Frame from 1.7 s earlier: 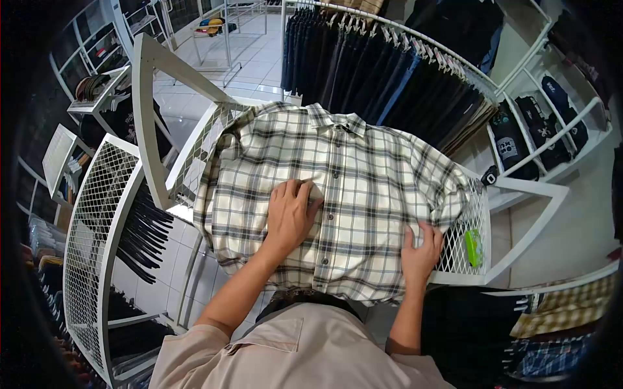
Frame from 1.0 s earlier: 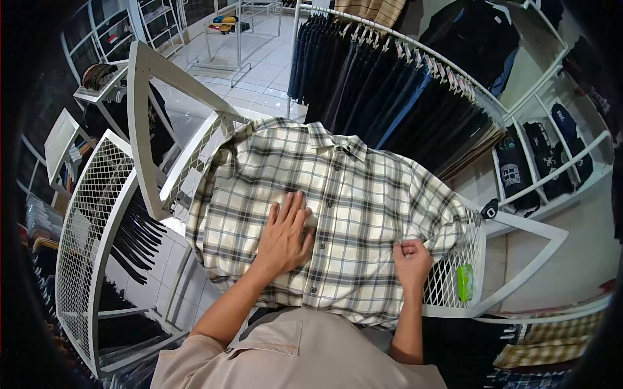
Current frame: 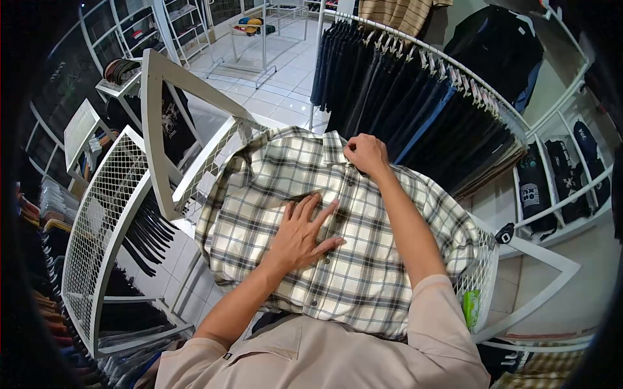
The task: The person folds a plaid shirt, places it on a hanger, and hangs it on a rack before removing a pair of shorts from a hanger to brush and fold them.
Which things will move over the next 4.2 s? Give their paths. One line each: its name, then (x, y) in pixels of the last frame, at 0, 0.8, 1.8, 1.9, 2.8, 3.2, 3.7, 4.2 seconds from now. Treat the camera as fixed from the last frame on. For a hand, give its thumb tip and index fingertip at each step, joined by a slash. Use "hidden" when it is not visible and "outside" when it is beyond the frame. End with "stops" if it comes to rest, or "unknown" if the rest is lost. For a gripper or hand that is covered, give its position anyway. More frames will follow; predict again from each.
cream and grey plaid shirt: (336, 231) (340, 225) (305, 290) (308, 268) (359, 356) (385, 343) (387, 349) (352, 378)
white hanger with red label: hidden (361, 148) (345, 169) (337, 143) (451, 351) (436, 326) (432, 346) outside
green brush: (471, 307) (471, 307) hidden hidden hidden (470, 307) (495, 330) outside
left hand: (339, 236)/(333, 205) (337, 239)/(338, 210) (248, 168)/(232, 150) (222, 179)/(205, 165) (363, 376)/(357, 343) (431, 346)/(421, 314) (432, 363)/(414, 337) outside/(360, 388)
right hand: (347, 148)/(351, 147) (366, 116)/(360, 114) (494, 82)/(493, 27) (484, 229)/(509, 159) outside/(465, 385) (482, 332)/(483, 322) (493, 358)/(512, 344) outside

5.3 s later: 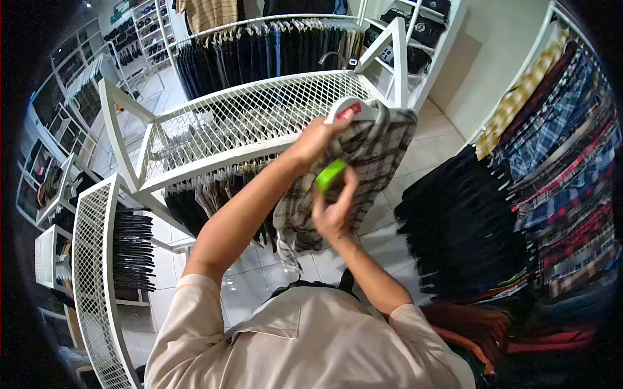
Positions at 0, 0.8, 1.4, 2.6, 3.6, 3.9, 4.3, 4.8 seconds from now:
cream and grey plaid shirt: (349, 175) (325, 185) (329, 186) (415, 219) (426, 179) (401, 154) (384, 169) (354, 183)
white hanger with red label: (349, 111) (318, 128) (334, 118) (459, 168) (432, 110) (425, 97) (399, 102) (369, 110)
green brush: (330, 175) (417, 137) (329, 167) (465, 234) (385, 163) (401, 162) (460, 150) (436, 139)
left hand: (354, 115)/(349, 125) (328, 143)/(320, 142) (341, 125)/(324, 140) (452, 169)/(437, 139) (435, 105)/(429, 121) (428, 90)/(422, 112) (404, 96)/(396, 120) (376, 103)/(372, 123)
right hand: (311, 190)/(338, 165) (409, 137)/(432, 132) (321, 179)/(345, 157) (450, 249)/(454, 225) (377, 174)/(402, 153) (395, 168)/(424, 152) (448, 142)/(475, 144) (425, 135)/(453, 128)

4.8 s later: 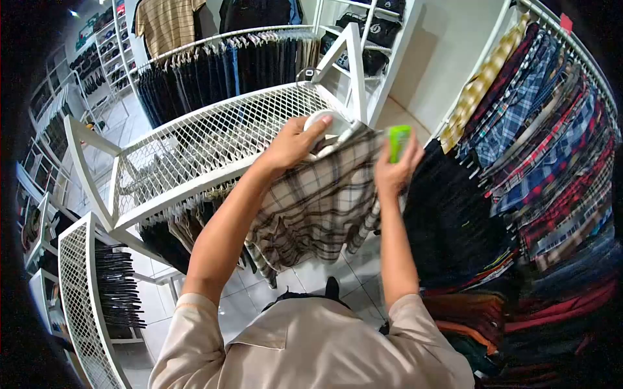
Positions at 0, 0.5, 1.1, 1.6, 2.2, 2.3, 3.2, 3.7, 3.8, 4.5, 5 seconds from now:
cream and grey plaid shirt: (319, 199) (285, 206) (313, 180) (381, 159) (462, 84) (464, 77) (484, 65) (486, 53) (485, 53) (483, 56) (480, 53)
white hanger with red label: (326, 124) (278, 145) (311, 138) (396, 112) (474, 39) (476, 28) (514, 8) (512, 4) (512, 5) (514, 9) (504, 10)
green brush: (398, 142) (370, 138) (317, 116) stops
left hand: (332, 117)/(331, 137) (283, 140)/(280, 157) (316, 137)/(308, 152) (398, 116)/(398, 123) (475, 43)/(476, 51) (477, 30)/(477, 37) (492, 61)/(490, 54) (479, 71)/(480, 58) (477, 68)/(478, 64) (471, 61)/(470, 61) (481, 65)/(472, 61)
right hand: (386, 140)/(414, 129) (366, 133)/(379, 122) (316, 120)/(319, 108) (401, 141)/(402, 133) (480, 96)/(484, 73) (486, 77)/(489, 57) (522, 14)/(525, 12) (515, 10)/(516, 11) (515, 11)/(516, 12) (515, 15)/(515, 16) (498, 12)/(507, 13)

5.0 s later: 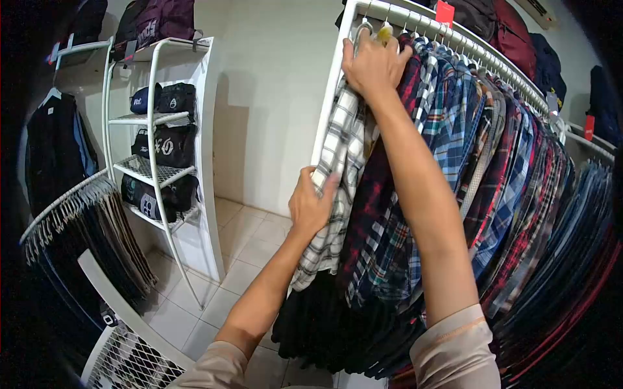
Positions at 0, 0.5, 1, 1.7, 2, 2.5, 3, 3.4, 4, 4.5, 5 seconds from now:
cream and grey plaid shirt: (334, 165) (314, 144) (331, 147) (317, 257) stops
left hand: (335, 177)/(313, 169) (256, 148)/(244, 142) (318, 191)/(306, 185) (317, 352)/(305, 341) outside outside outside outside outside stops
right hand: (350, 42)/(367, 36) (419, 124)/(425, 101) (398, 205)/(442, 185) (328, 356)/(328, 341) outside outside outside outside outside outside outside

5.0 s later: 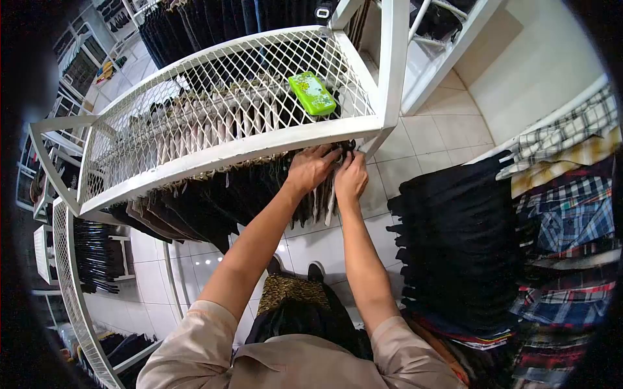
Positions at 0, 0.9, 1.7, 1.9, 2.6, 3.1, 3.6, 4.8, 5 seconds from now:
cream cargo shorts: (332, 199) (329, 203) (334, 205) (337, 208) (352, 219) (377, 250) (397, 273) (90, 205) (85, 150)
black clip hanger: (349, 148) (348, 149) (355, 153) (351, 167) (363, 194) (401, 217) (424, 238) (63, 86) (85, 35)
left hand: (335, 166)/(338, 151) (333, 166)/(337, 151) (336, 167)/(338, 151) (337, 167)/(340, 150) (357, 207)/(356, 183) (395, 226)/(396, 222) (408, 248)/(414, 243) (39, 193)/(44, 179) (44, 115)/(47, 120)
right hand: (348, 154)/(354, 152) (345, 152)/(354, 142) (354, 162)/(364, 152) (350, 189)/(361, 179) (361, 240)/(370, 232) (410, 272)/(424, 267) (450, 292)/(456, 291) outside outside

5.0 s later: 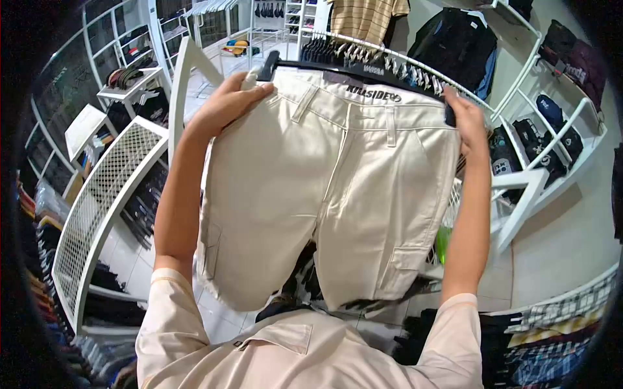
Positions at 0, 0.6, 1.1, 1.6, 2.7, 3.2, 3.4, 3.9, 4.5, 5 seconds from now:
black clip hanger: (365, 73) (343, 118) (343, 113) (344, 98) (214, 240) (153, 295) (132, 272) (120, 243) (120, 233) (124, 235)
left hand: (274, 85)/(249, 79) (297, 100)/(294, 112) (296, 95)/(298, 102) (293, 83)/(298, 87) (179, 234)/(165, 230) (163, 295)/(154, 291) (145, 281)/(143, 275) (122, 254)/(122, 245) (121, 241)/(123, 234) (127, 256)/(129, 250)
right hand: (446, 90)/(438, 98) (391, 122)/(387, 132) (390, 116)/(386, 120) (394, 104)/(390, 107) (273, 277)/(270, 258) (179, 313)/(172, 299) (150, 290)/(148, 278) (125, 253)/(125, 243) (120, 240)/(120, 229) (134, 252)/(134, 240)

